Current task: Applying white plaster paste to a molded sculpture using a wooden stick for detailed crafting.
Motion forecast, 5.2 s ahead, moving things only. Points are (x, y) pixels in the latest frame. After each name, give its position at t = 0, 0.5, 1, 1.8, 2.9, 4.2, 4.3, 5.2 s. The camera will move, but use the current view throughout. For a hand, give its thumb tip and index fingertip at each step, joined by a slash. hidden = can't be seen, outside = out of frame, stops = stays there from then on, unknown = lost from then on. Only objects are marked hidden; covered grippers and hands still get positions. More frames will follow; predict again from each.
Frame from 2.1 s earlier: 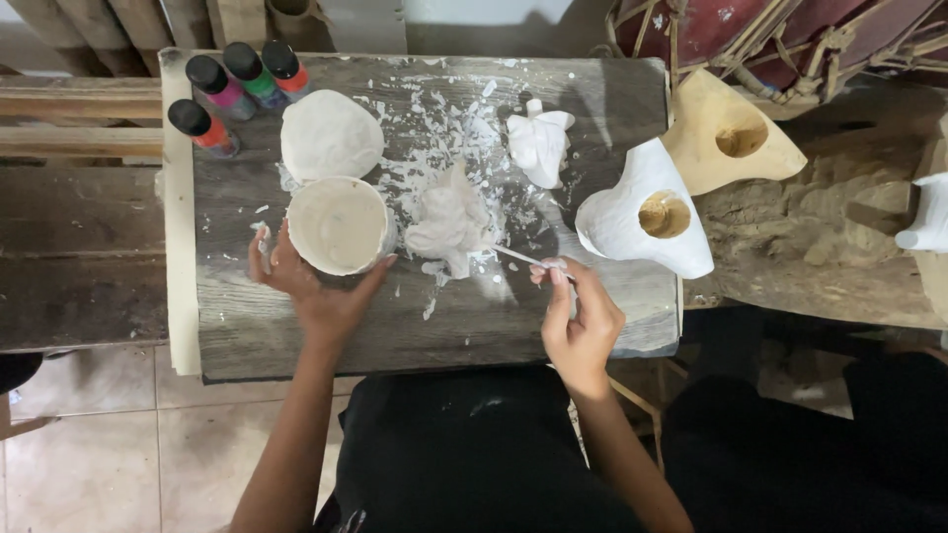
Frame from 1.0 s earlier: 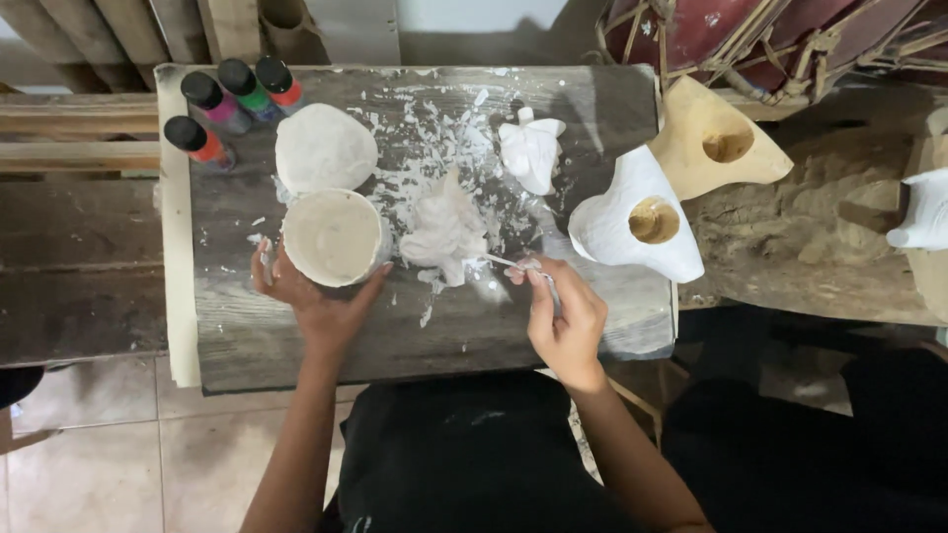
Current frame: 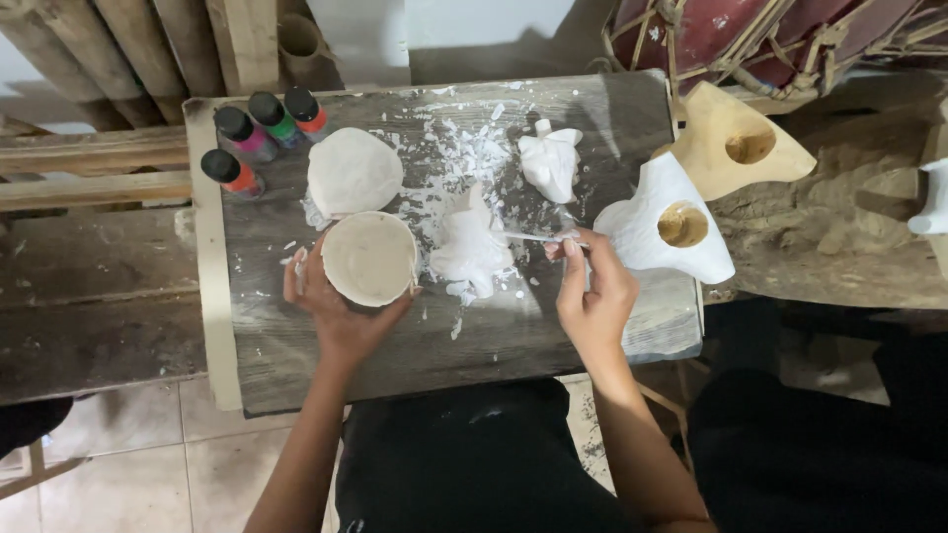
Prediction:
white plaster cup: (370, 259) (389, 286) (389, 300) (473, 254) (398, 271) (362, 268) (358, 270) (365, 273)
plaster-coated applicator stick: (539, 237) (557, 251) (479, 324) (492, 276) (607, 266) (559, 281) stops
left hand: (412, 299)/(342, 248) (420, 320)/(349, 262) (413, 323)/(339, 334) (475, 291)/(446, 314) (437, 290)/(320, 307) (417, 284)/(317, 276) (414, 282)/(300, 297) (482, 334)/(402, 348)
right hand: (579, 240)/(560, 242) (604, 264)/(587, 256) (540, 342)/(532, 333) (504, 288)/(503, 285) (691, 280)/(680, 279) (604, 289)/(589, 285) stops

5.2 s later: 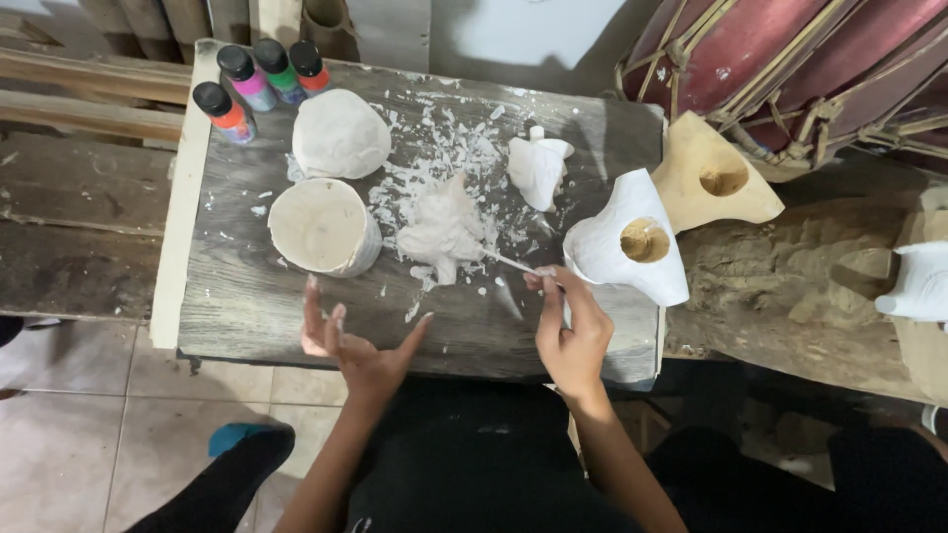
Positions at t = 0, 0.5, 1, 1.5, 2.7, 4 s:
plaster-coated applicator stick: (515, 264) (518, 267) (520, 268) (509, 271) (478, 279) (485, 274)
left hand: (428, 313)/(339, 304) (439, 315)/(391, 304) (444, 292)/(422, 278) (440, 292)/(421, 277) (438, 290)/(428, 274) (432, 287)/(434, 275)
right hand: (556, 279)/(541, 270) (555, 283)/(542, 274) (562, 282)/(548, 278) (551, 284)/(539, 279) (507, 305)/(495, 299) (518, 305)/(505, 304)

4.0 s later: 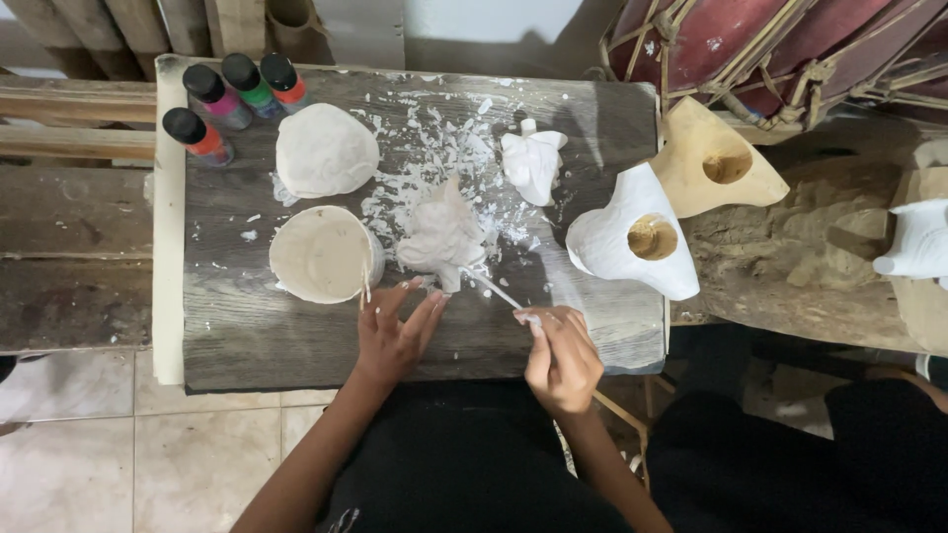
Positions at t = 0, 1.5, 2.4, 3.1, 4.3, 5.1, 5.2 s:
white plaster cup: (324, 255) (324, 255) (324, 255) (329, 266) (329, 239) stops
plaster-coated applicator stick: (498, 292) (504, 261) (519, 247) (425, 283) (537, 246) (487, 188) (489, 188)
left hand: (441, 302)/(444, 294) (445, 303)/(443, 289) (365, 295)/(254, 318) (374, 297)/(265, 296) (367, 271)/(242, 266) (373, 269)/(282, 213) (371, 271)/(282, 216)
right hand: (535, 322)/(521, 321) (536, 278)/(524, 276) (547, 253)/(535, 251) (489, 295)/(476, 284) (611, 275)/(606, 269) (525, 200)/(513, 195) (525, 202)/(512, 197)

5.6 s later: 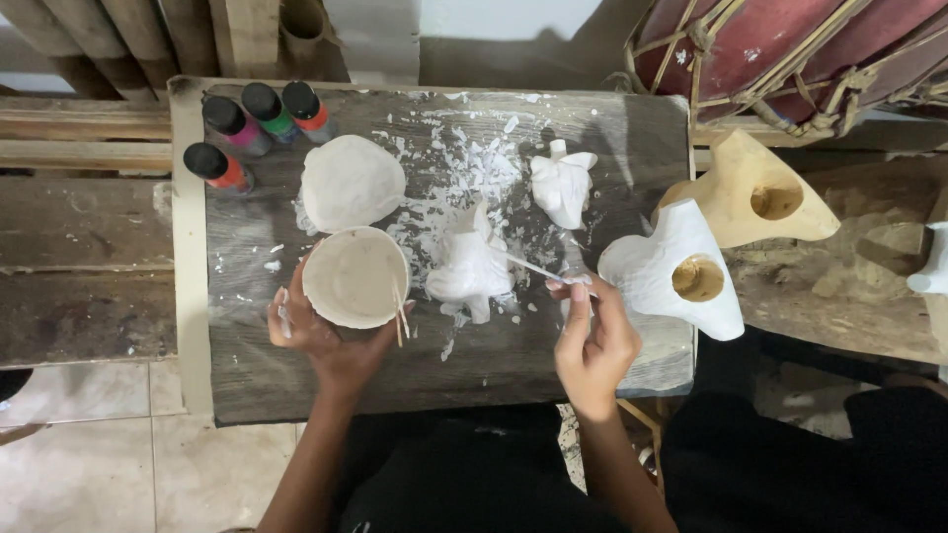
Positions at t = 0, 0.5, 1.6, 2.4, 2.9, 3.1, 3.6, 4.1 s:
white plaster cup: (355, 278) (352, 279) (355, 282) (354, 283) (354, 283) (375, 299) (413, 326) (400, 326)
plaster-coated applicator stick: (539, 271) (538, 266) (552, 278) (546, 260) (530, 236) (558, 297) (539, 306) (517, 316)
left hand: (399, 316)/(306, 276) (405, 301)/(305, 265) (407, 310)/(312, 280) (408, 316)/(302, 285) (404, 314)/(308, 287) (412, 321)/(314, 302) (422, 354)/(392, 386) (429, 348)/(353, 369)
right hand: (587, 286)/(569, 280) (581, 279)/(563, 275) (592, 299)/(574, 294) (580, 281)/(564, 272) (566, 257)/(553, 249) (606, 323)/(599, 310) (446, 358)/(420, 356) (589, 329)/(560, 316)

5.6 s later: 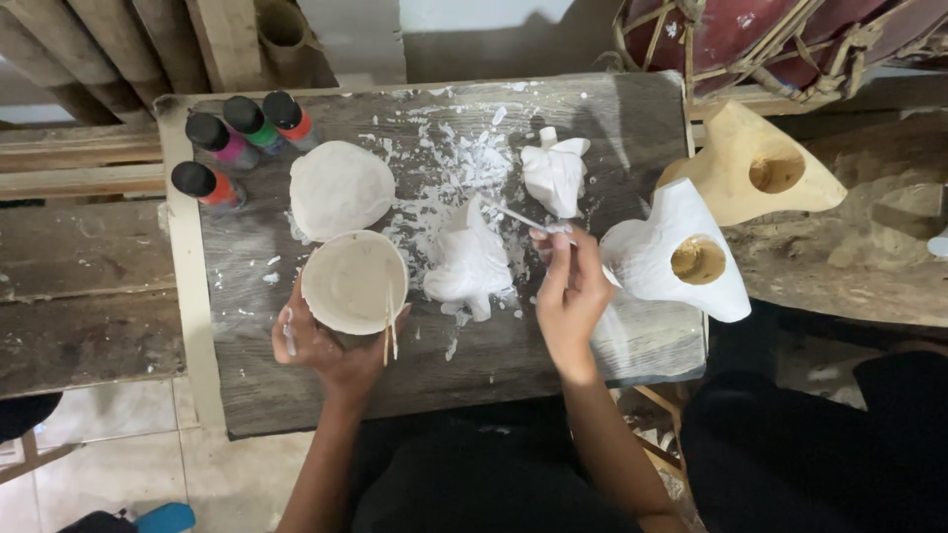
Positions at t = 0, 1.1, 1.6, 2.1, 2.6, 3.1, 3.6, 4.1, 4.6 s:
white plaster cup: (354, 283) (347, 289) (348, 286) (347, 289) (348, 286) (347, 290) (345, 288) (350, 288) (370, 304)
plaster-coated applicator stick: (526, 221) (529, 233) (533, 242) (545, 269) (549, 283) (539, 293) (513, 248) (476, 211) (420, 283)
left hand: (409, 309)/(316, 280) (406, 304)/(308, 286) (405, 316)/(304, 290) (410, 313)/(294, 292) (404, 310)/(295, 288) (409, 307)/(292, 291) (392, 322)/(271, 337) (379, 323)/(265, 314) (399, 333)/(304, 339)
right hand: (569, 236)/(553, 230) (576, 251)/(563, 243) (580, 260)/(564, 252) (584, 284)/(569, 277) (598, 299)/(578, 295) (588, 306)/(571, 304) (568, 255)/(549, 256) (515, 206)/(505, 217) (452, 277)/(446, 278)

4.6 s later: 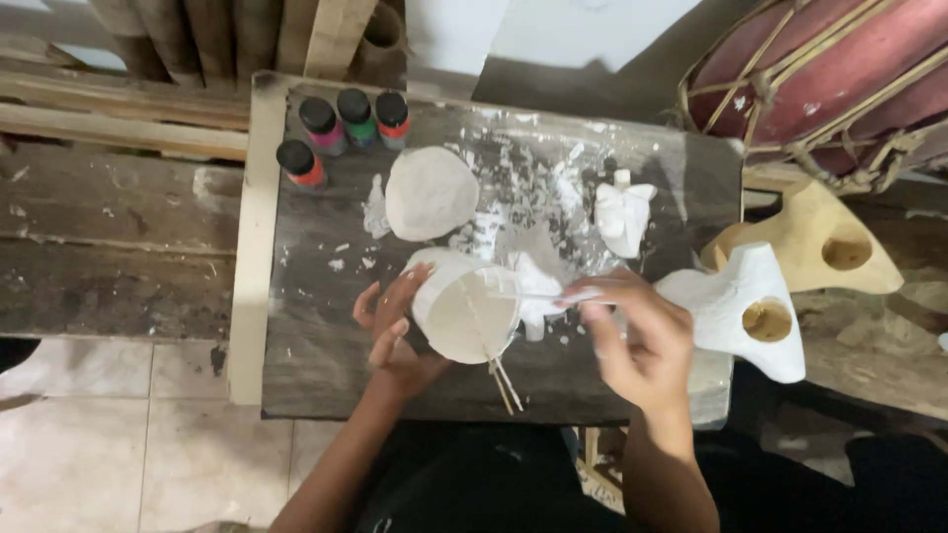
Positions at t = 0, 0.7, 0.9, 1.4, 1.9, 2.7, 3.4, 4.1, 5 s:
white plaster cup: (465, 308) (469, 311) (451, 294) (446, 279) (438, 284) stops
plaster-coated applicator stick: (542, 298) (526, 314) (625, 264) (601, 231) (585, 221) (616, 300) (626, 300) (644, 300) (630, 311)
left hand: (478, 340)/(402, 331) (481, 334)/(413, 337) (479, 327)/(387, 310) (479, 304)/(390, 262) (473, 307)/(382, 270) (465, 333)/(353, 320) (488, 330)/(399, 318) (487, 342)/(407, 302) (481, 354)/(389, 335)
right hand: (577, 297)/(569, 297) (566, 318)/(552, 318) (700, 267)/(679, 273) (653, 225)/(640, 233) (631, 215)/(617, 224) (667, 300)/(647, 304) (670, 314)/(653, 315) (694, 316)/(679, 309) (674, 320)/(653, 314)

